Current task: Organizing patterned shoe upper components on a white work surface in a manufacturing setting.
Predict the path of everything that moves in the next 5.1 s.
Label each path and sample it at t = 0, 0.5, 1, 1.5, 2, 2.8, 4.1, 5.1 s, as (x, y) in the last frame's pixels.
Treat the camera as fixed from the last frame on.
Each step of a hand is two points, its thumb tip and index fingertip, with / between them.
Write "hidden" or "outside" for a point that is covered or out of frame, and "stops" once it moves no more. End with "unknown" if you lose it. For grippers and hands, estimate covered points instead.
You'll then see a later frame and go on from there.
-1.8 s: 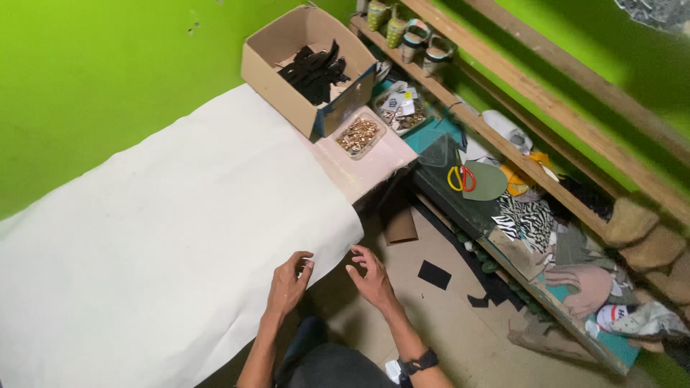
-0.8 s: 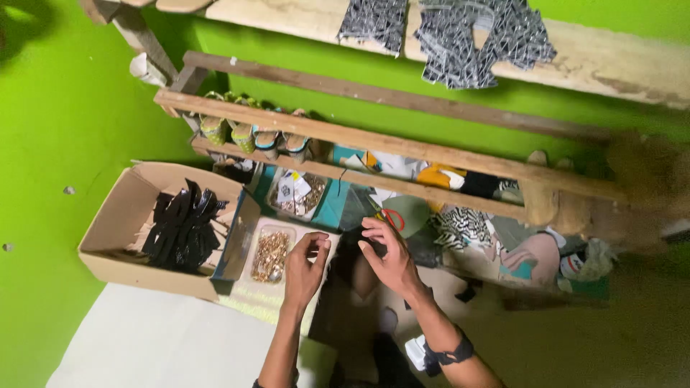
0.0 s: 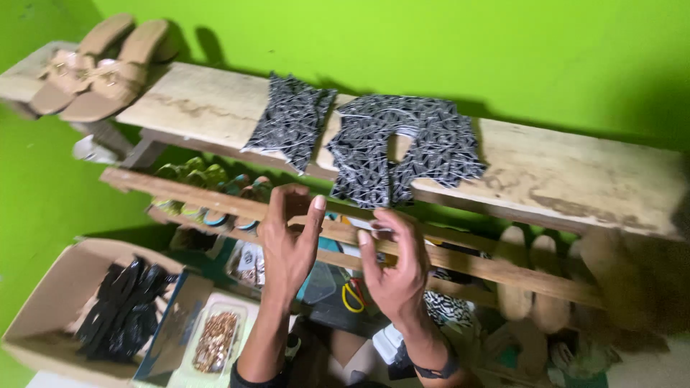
stack of black-and-white patterned shoe uppers: (404, 135) (404, 135) (380, 144) (391, 151) (392, 161) (350, 279) outside outside
left hand: (321, 199)/(306, 193) (356, 189)/(326, 175) (357, 190)/(326, 173) (355, 204)/(326, 174) (343, 187)/(330, 179) (306, 352)/(290, 307) outside outside
right hand: (364, 233)/(381, 212) (429, 189)/(454, 177) (421, 162)/(455, 141) (431, 174)/(456, 156) (431, 194)/(467, 178) (395, 326)/(433, 274) outside outside

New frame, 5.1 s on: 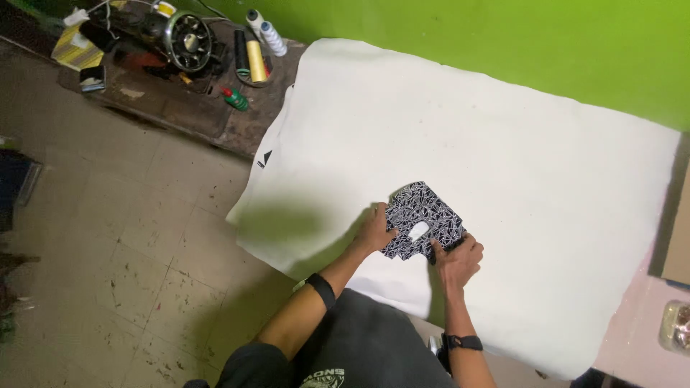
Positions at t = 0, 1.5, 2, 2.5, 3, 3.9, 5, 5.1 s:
stack of black-and-white patterned shoe uppers: (423, 216) (394, 183) (404, 193) (416, 194) (387, 178) stops
U-shaped patterned shoe upper: hidden hidden hidden hidden (426, 182) (246, 144) (238, 106) (242, 96)
left hand: (396, 232)/(385, 208) (293, 185)/(293, 180) (321, 207)/(319, 202) (389, 187)/(389, 170) (381, 169)/(377, 150) (208, 156)/(216, 146) (204, 122)/(208, 113) (211, 117)/(215, 108)
right hand: (431, 242)/(465, 235) (427, 195)/(440, 195) (405, 212)/(434, 219) (431, 220)/(441, 221) (440, 200)/(445, 194) (266, 185)/(274, 177) (251, 137)/(255, 134) (257, 123)/(261, 120)

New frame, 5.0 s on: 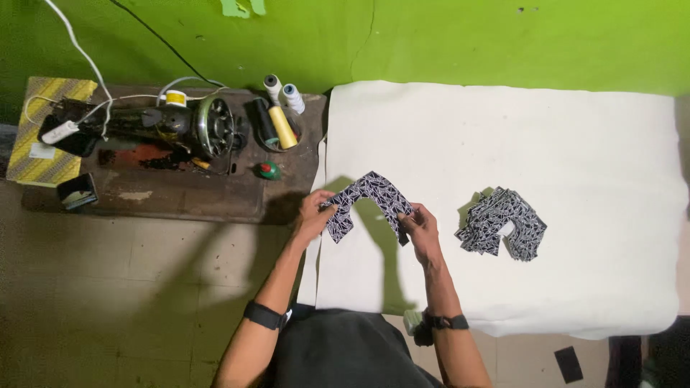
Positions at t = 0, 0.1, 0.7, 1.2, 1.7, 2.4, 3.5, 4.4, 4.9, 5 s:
U-shaped patterned shoe upper: (372, 185) (372, 176) (377, 105) (368, 96) (370, 91) (375, 94) (374, 95) (378, 86) stops
left hand: (335, 208)/(334, 196) (337, 199)/(335, 187) (342, 116)/(339, 111) (339, 101)/(333, 100) (342, 91)/(334, 92) (342, 93)/(336, 92) (342, 93)/(335, 99) (344, 100)/(335, 95) stops
right hand: (399, 216)/(399, 211) (403, 201)/(402, 196) (405, 123)/(406, 120) (396, 103)/(400, 102) (399, 104)/(405, 101) (404, 105)/(409, 103) (402, 103)/(415, 99) (375, 102)/(392, 82) (355, 91)/(372, 68) (353, 89)/(369, 66)

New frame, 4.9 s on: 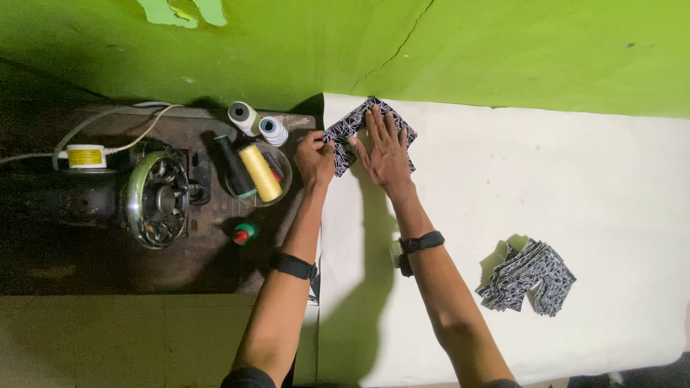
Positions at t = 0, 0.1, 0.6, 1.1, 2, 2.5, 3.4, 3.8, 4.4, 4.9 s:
U-shaped patterned shoe upper: (369, 112) (369, 113) (369, 114) (353, 112) stops
large white sheet: (511, 245) (511, 245) (511, 245) (511, 245) (511, 245) (511, 245) (511, 245) (511, 245) (519, 220) (506, 222)
left hand: (332, 143)/(325, 135) (331, 143)/(325, 135) (336, 151)/(332, 128) (333, 163)/(329, 145) (356, 385)/(332, 356) outside/(332, 369) (617, 385)/(605, 357) outside (688, 215)/(681, 217) (676, 220)/(676, 220)
right hand: (352, 140)/(374, 109) (349, 137)/(369, 107) (358, 143)/(377, 118) (385, 175)/(399, 159) outside/(402, 354) outside/(400, 365) (606, 371)/(630, 346) outside outside outside

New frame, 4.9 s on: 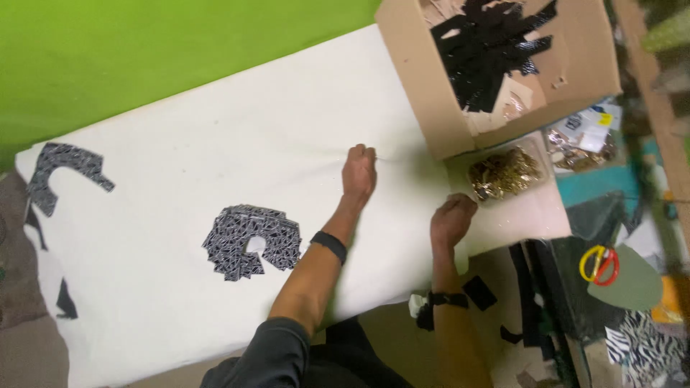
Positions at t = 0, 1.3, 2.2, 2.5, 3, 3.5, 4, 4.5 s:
stack of black-and-white patterned shoe uppers: (252, 235) (209, 262) (164, 282) stops
large white sheet: (248, 205) (220, 233) stops
left hand: (369, 159)/(370, 158) (165, 312)/(145, 291) outside outside outside outside outside outside
right hand: (452, 200)/(452, 199) (219, 291)/(233, 266) (66, 377)/(71, 361) outside outside outside outside/(5, 372) (31, 346)/(40, 336)

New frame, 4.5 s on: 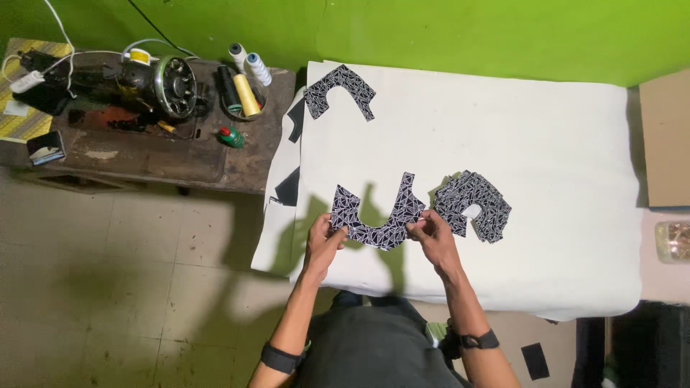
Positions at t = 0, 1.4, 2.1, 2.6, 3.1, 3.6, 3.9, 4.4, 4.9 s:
U-shaped patterned shoe upper: (382, 237) (352, 182) (347, 153) (348, 153) (350, 153) (348, 159) (348, 161) stops
left hand: (345, 228)/(341, 220) (311, 173)/(311, 166) (313, 150)/(310, 144) stops
right hand: (408, 225)/(413, 221) (377, 174)/(379, 177) (371, 143)/(374, 143) (372, 141)/(375, 141) (375, 143)/(378, 144) (375, 151)/(376, 153) (373, 155)/(375, 157) (373, 157)/(379, 159) (374, 160)/(378, 163)

